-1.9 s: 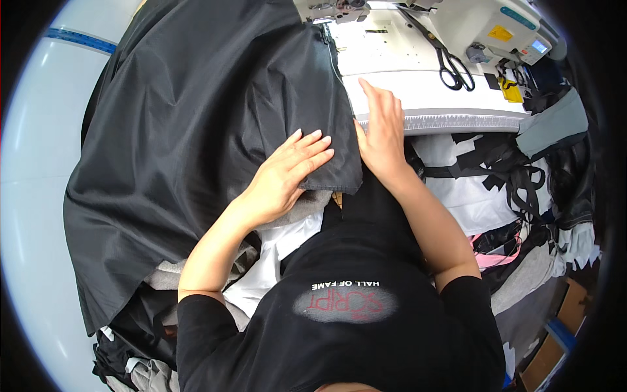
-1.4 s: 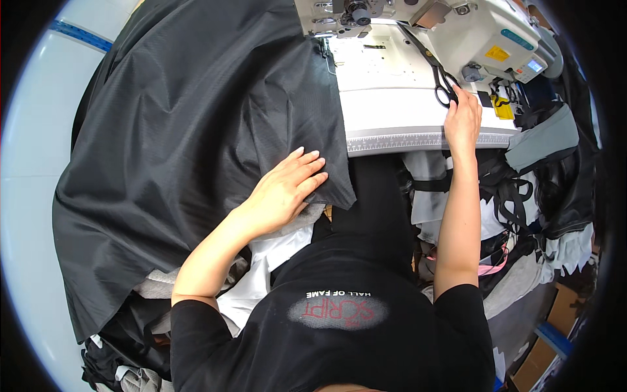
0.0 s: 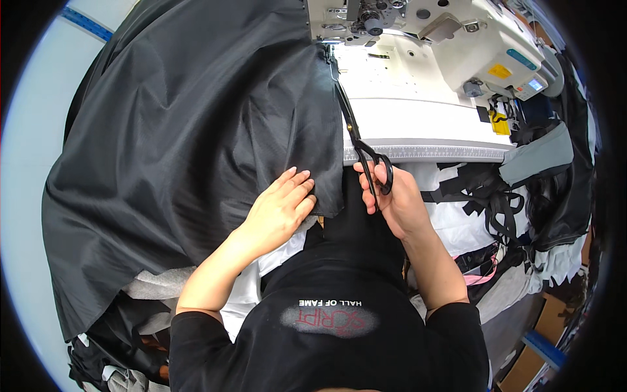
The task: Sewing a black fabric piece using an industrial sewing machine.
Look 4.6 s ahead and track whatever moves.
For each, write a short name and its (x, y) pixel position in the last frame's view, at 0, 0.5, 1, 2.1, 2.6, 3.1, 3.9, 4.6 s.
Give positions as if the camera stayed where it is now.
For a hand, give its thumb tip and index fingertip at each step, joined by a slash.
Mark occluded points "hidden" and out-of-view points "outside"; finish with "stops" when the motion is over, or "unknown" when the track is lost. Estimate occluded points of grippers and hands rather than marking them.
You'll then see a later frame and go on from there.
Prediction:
black scissors: (357, 141) (398, 126) (435, 76) (435, 76) (435, 76) (432, 79) (370, 76) (390, 78)
large black fabric piece with gray lining: (196, 149) (194, 150) (210, 137) (202, 127) (201, 129) (207, 134) (198, 136) (201, 130)
left hand: (305, 211)/(310, 196) (299, 205)/(307, 192) (278, 194)/(291, 186) (281, 200)/(290, 191) (281, 203)/(292, 192) (288, 207)/(298, 194) stops
right hand: (379, 162)/(354, 168) (400, 142)/(393, 137) (405, 110)/(405, 87) (340, 49)/(349, 33) (369, 42)/(371, 34) (436, 106)/(444, 105) (392, 66)/(381, 83) (392, 79)/(384, 90)

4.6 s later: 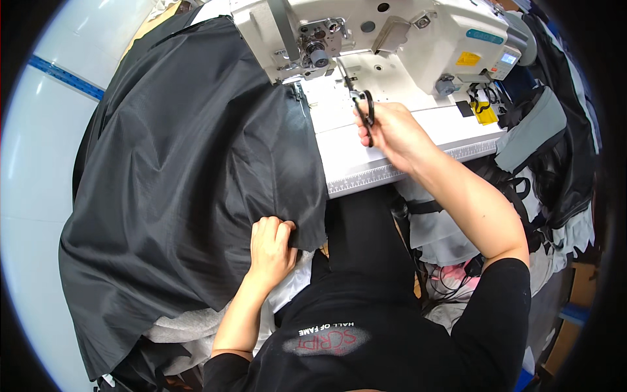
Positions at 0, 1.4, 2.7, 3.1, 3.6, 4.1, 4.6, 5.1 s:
black scissors: (357, 100) (397, 82) stops
large black fabric piece with gray lining: (194, 184) (201, 222) (201, 194) (198, 189) (197, 175) (188, 163) (181, 160) (180, 174)
left hand: (289, 245)/(292, 229) (294, 243)/(305, 228) (305, 243)/(311, 230) (302, 207)/(317, 178) (310, 191)/(315, 162) (299, 164)/(304, 143) (280, 108)/(283, 95) (281, 192)/(275, 159)
right hand: (358, 100)/(353, 114) (317, 251)/(313, 243) (331, 234)/(325, 224) (338, 233)/(331, 226) (335, 210)/(330, 205) (331, 174)/(325, 170) (320, 135)/(315, 131) (314, 136)/(310, 128)

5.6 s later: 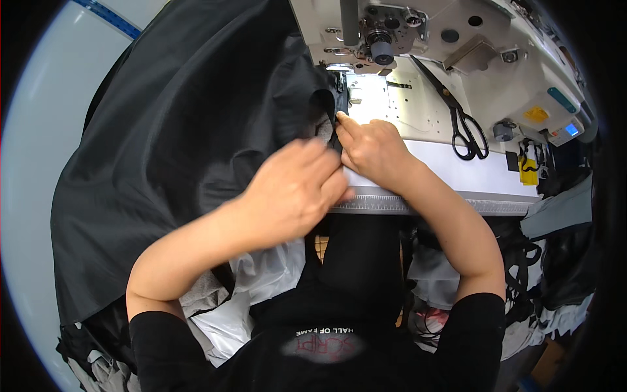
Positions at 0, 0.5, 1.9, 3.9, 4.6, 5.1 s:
large black fabric piece with gray lining: (191, 137) (190, 125) (194, 130) (190, 119) (191, 125) (183, 130)
left hand: (336, 193)/(339, 173) (324, 119)/(329, 113) (328, 121)/(337, 108) (317, 116)/(320, 109) (336, 132)/(342, 124) (325, 119)/(327, 112)
right hand: (349, 145)/(346, 134) (339, 173)/(335, 161) (345, 134)/(343, 127) (343, 141)/(343, 130) (345, 145)/(349, 144) (347, 135)/(349, 131)

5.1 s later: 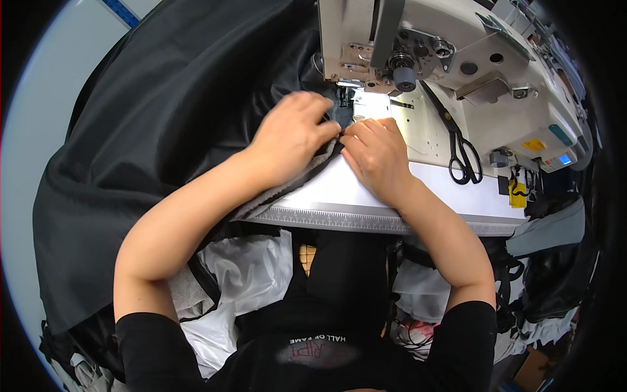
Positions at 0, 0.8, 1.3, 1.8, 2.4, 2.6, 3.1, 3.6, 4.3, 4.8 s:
large black fabric piece with gray lining: (176, 132) (152, 163) (165, 160) (174, 204) (189, 183) (194, 172) (196, 161) (191, 152) (186, 168) (138, 208)
left hand: (326, 133)/(328, 126) (284, 185)/(267, 121) (168, 173)/(179, 153) (276, 301)/(270, 304) (330, 287)/(326, 254) (311, 247)/(330, 203) (316, 202)/(331, 170) (318, 139)/(331, 119) (298, 217)/(296, 182) (105, 121)/(97, 111)
right hand: (346, 151)/(349, 147) (233, 278)/(233, 273) (315, 279)/(304, 271) (314, 258)/(310, 247) (334, 267)/(335, 261) (342, 258)/(341, 256) (345, 227)/(343, 225) (350, 170)/(346, 167) (354, 161)/(348, 152) (209, 219)/(204, 215)

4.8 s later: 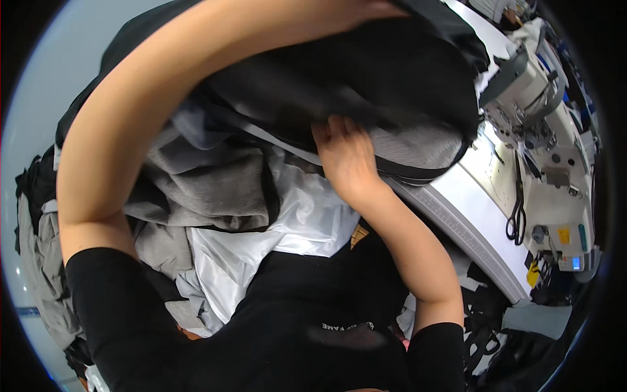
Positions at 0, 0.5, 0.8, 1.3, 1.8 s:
large black fabric piece with gray lining: (294, 88) (219, 87) (281, 104) (298, 106) (309, 129)
left hand: (385, 7)/outside (470, 168)/(457, 151) (340, 109)/(347, 86) (304, 82)/(315, 76) (369, 272)/(374, 264)
right hand: (325, 147)/(323, 140) (252, 179)/(248, 165) (277, 341)/(297, 324) (365, 251)/(373, 242) (334, 260)/(325, 245)

